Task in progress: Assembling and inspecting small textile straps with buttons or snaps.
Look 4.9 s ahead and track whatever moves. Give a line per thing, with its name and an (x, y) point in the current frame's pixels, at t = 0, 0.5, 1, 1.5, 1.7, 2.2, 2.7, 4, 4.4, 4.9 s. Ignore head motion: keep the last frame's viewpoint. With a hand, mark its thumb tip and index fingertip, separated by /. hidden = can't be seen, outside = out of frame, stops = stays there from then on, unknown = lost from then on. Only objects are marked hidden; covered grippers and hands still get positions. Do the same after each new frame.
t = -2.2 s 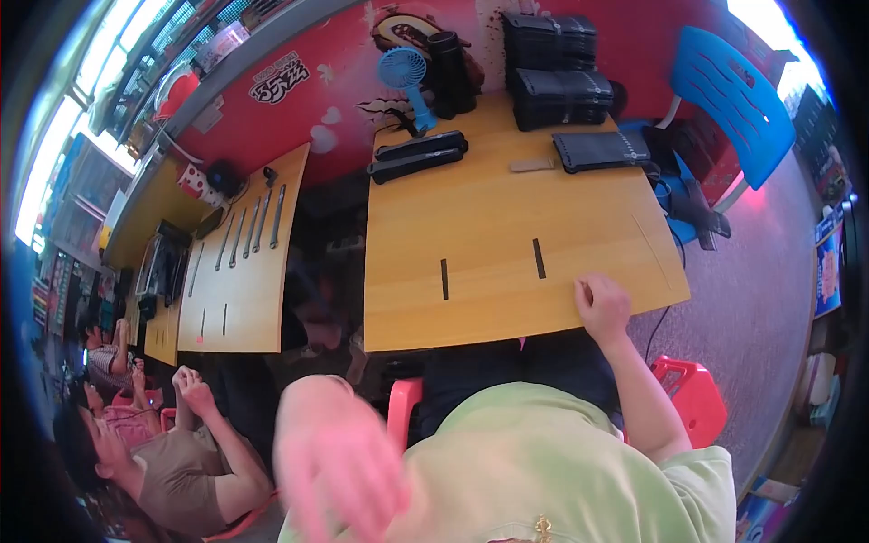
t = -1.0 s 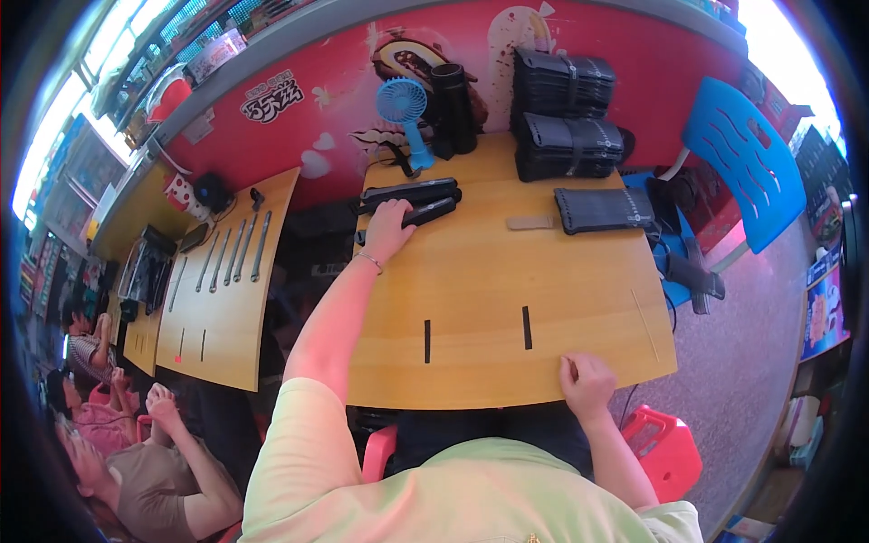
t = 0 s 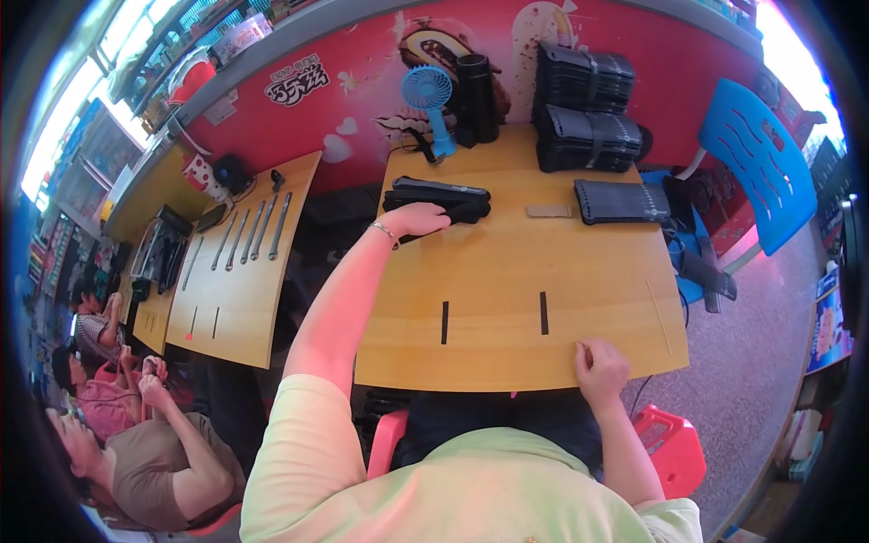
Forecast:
stack of black straps: (437, 227) (438, 244) (443, 240) (443, 245) (434, 252) (446, 282) (653, 274) (601, 284) (602, 284) (639, 284)
left hand: (450, 223)/(439, 222) (457, 243)/(444, 234) (458, 218)/(468, 178) (468, 219)/(471, 181) (458, 216)/(468, 183) (463, 220)/(466, 182) (461, 218)/(462, 181) stops
right hand: (587, 343)/(590, 343) (587, 342)/(589, 345) (585, 345)/(587, 348) (471, 257)/(458, 236) (448, 238)/(441, 223) (463, 268)/(457, 263) (632, 283)/(636, 269) (613, 310)/(617, 301) (613, 310)/(618, 302) (624, 305)/(625, 293)

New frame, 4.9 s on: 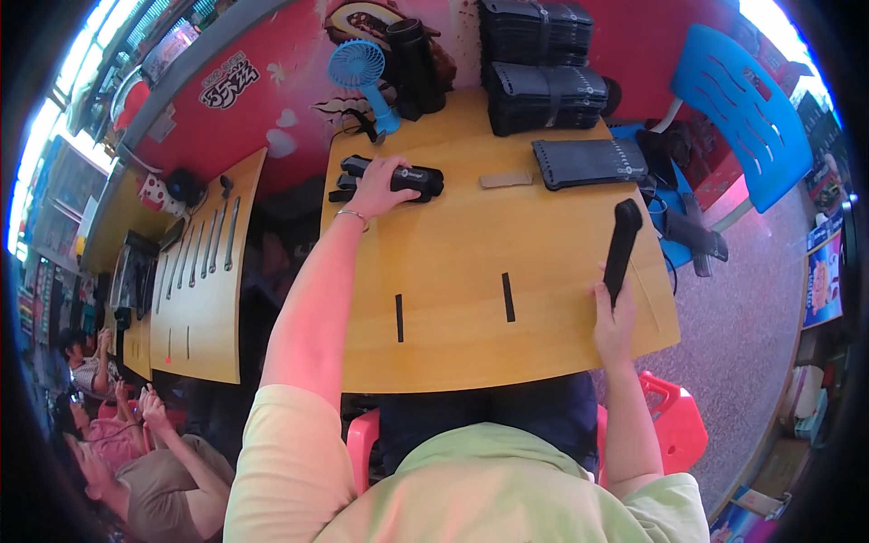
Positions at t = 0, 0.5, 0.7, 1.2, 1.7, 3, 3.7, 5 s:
stack of black straps: (621, 254) (623, 246) (613, 235) (625, 231) (617, 226) (612, 227) (498, 296) (412, 330)
left hand: (418, 194)/(410, 165) (420, 193)/(410, 165) (422, 185)/(409, 156) (395, 275)/(388, 253) (414, 325)/(413, 312) (416, 329)/(415, 321) (431, 347)/(420, 318) (391, 360)/(406, 337)
right hand: (603, 282)/(604, 267) (603, 285)/(608, 275) (603, 279)/(611, 270) (608, 276)/(624, 262) (604, 271)/(625, 249) (602, 273)/(623, 252) (541, 326)/(547, 299) (516, 176)/(523, 156)

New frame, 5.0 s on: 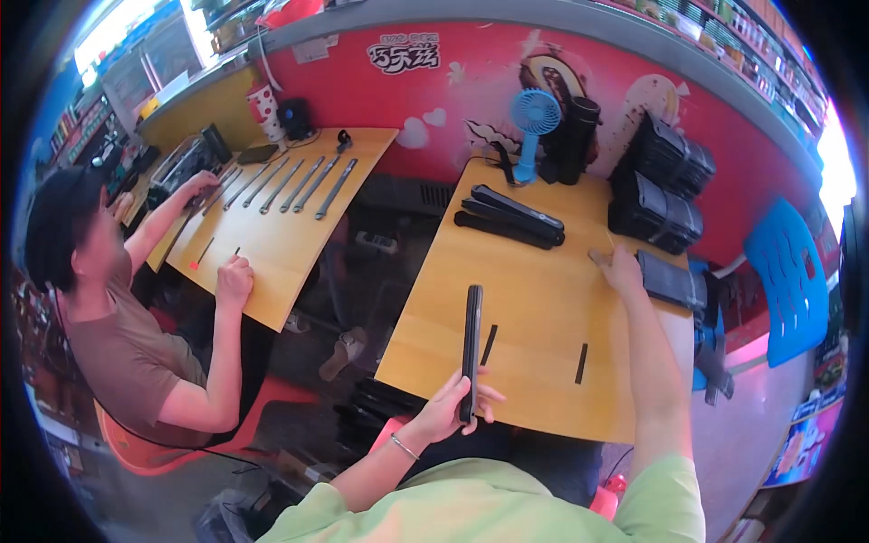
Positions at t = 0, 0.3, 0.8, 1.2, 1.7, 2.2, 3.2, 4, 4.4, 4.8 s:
stack of black straps: (471, 353) (476, 351) (446, 346) (469, 350) (444, 360) (428, 378) (496, 320) (498, 317) (561, 327) (597, 385)
small brown flat strip: (600, 258) (598, 186) (543, 197) stops
left hand: (467, 371)/(485, 356) (478, 379)/(495, 369) (490, 388)/(497, 360) (517, 381)/(523, 348) (522, 388)/(518, 358) (516, 388)/(508, 362) (531, 394)/(531, 350) (540, 388)/(543, 370) (563, 408)/(580, 380) (558, 442)/(581, 424)
right hand: (607, 262)/(618, 248) (595, 211)/(602, 202) (579, 345)/(563, 334) (557, 407)/(552, 380) (557, 412)/(549, 384) (532, 404)/(530, 370) (552, 387)/(541, 374) (569, 410)/(584, 375) (567, 405)/(569, 393) (596, 412)/(592, 406)

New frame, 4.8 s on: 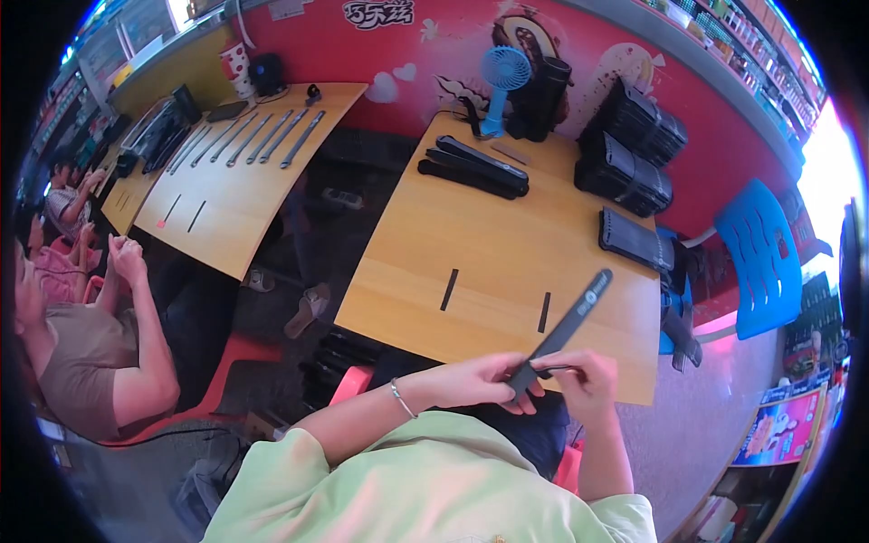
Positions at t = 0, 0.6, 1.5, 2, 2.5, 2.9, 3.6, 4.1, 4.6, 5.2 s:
stack of black straps: (562, 333) (573, 308) (517, 340) (398, 250) (411, 245) (418, 246) (434, 261) (436, 249) (425, 268) (398, 314)
black strap with logo: (554, 369) (563, 351) (618, 331) (648, 209) (576, 238) (587, 235) stops
left hand: (522, 391)/(546, 373) (553, 350)/(558, 347) (482, 359)/(486, 353) (379, 293)/(396, 302) (404, 289)/(422, 292) (408, 290)/(427, 291) (430, 308)/(447, 301) (470, 290)/(477, 275) (487, 307)/(490, 283) (493, 316)/(481, 288)
right hand: (561, 361)/(556, 353) (547, 355)/(549, 341) (652, 314)/(653, 321) (654, 254)/(659, 244) (573, 275)/(581, 259) (578, 271)/(589, 256) (509, 182)/(523, 188) (549, 286)/(535, 268) (526, 337)/(521, 309) (518, 337)/(517, 305)

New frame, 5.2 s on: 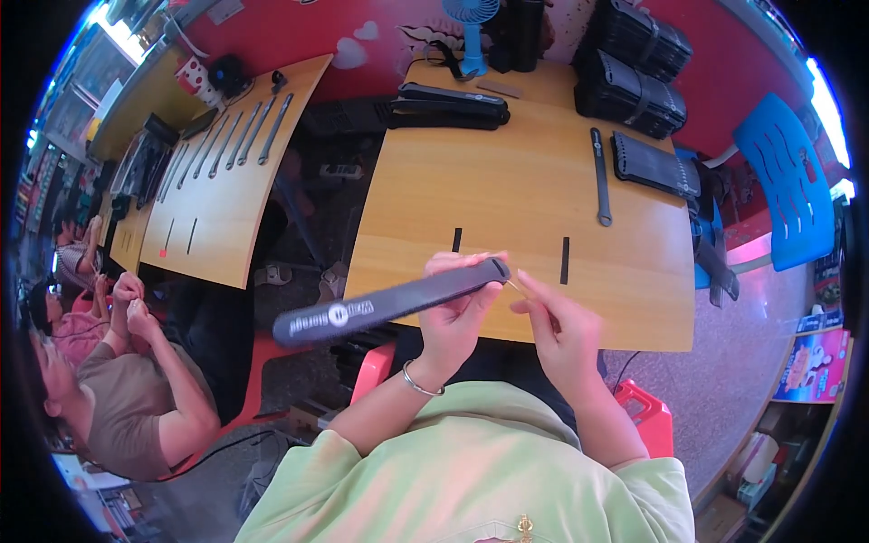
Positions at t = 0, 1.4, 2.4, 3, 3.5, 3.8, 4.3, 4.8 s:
stack of black straps: (394, 301) (475, 191) (473, 231) (478, 223) (516, 288) (444, 288) (410, 250) (428, 240)
wooden toothpick: (516, 285) hidden hidden (538, 298) hidden hidden hidden (575, 195)
black strap with logo: hidden hidden (523, 266) (490, 271) (588, 244) (703, 127) (555, 169) (574, 167)
left hand: (503, 284)/(482, 256) (531, 275)/(531, 242) (526, 304)/(522, 273) (484, 268)/(493, 279) (490, 329)/(492, 338) (426, 324)/(427, 339) (412, 288)/(432, 295) (448, 294)/(463, 275)
right hand: (536, 302)/(529, 267) (553, 258)/(539, 248) (553, 253)/(547, 237) (530, 307)/(532, 266) (616, 213)/(608, 215) (717, 116)/(709, 113) (588, 214)/(573, 195) (596, 213)/(586, 187)

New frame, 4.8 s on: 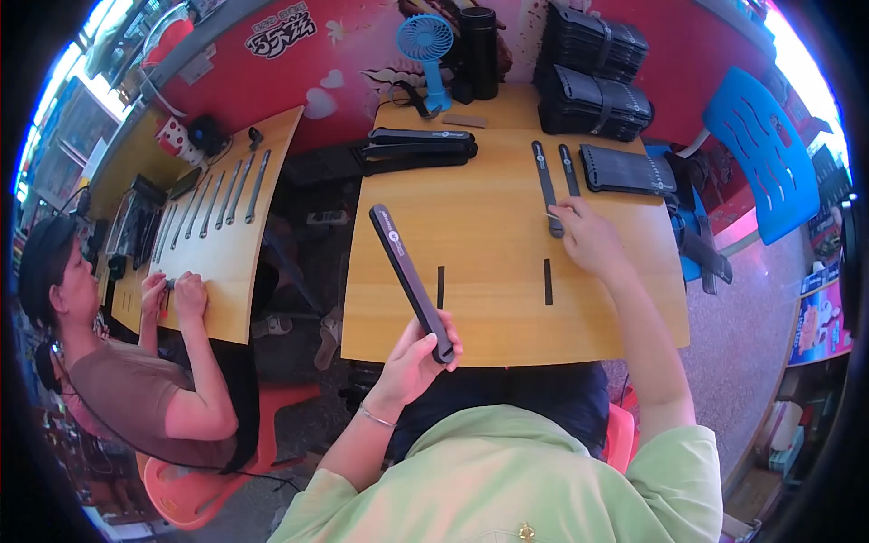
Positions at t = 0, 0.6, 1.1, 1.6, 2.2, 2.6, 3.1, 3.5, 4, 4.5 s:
stack of black straps: (411, 284) (401, 275) (389, 303) (400, 375) (394, 370) (407, 267) (433, 242) (427, 250) (437, 255) (518, 282)
wooden toothpick: (551, 216) (532, 263) (504, 325) (502, 320) hidden hidden hidden (490, 309) (518, 336) hidden
black strap with logo: hidden hidden hidden hidden hidden hidden hidden hidden (445, 266) (523, 293)
left hand: (437, 332)/(450, 313) (467, 315)/(467, 282) (486, 320)/(471, 287) (490, 324)/(470, 302) (494, 331)/(474, 311) (480, 305)/(471, 272) (494, 322)/(484, 270) (492, 334)/(494, 301) (462, 317)/(474, 309) (505, 334)/(511, 342)
right hand: (574, 230)/(561, 206) (543, 290)/(531, 260) (523, 331)/(512, 304) (508, 339)/(513, 287) (509, 328)/(517, 275) (501, 317)/(493, 293) (514, 314)/(497, 301) (522, 315)/(501, 300) (530, 341)/(516, 312) (529, 310)/(522, 300)

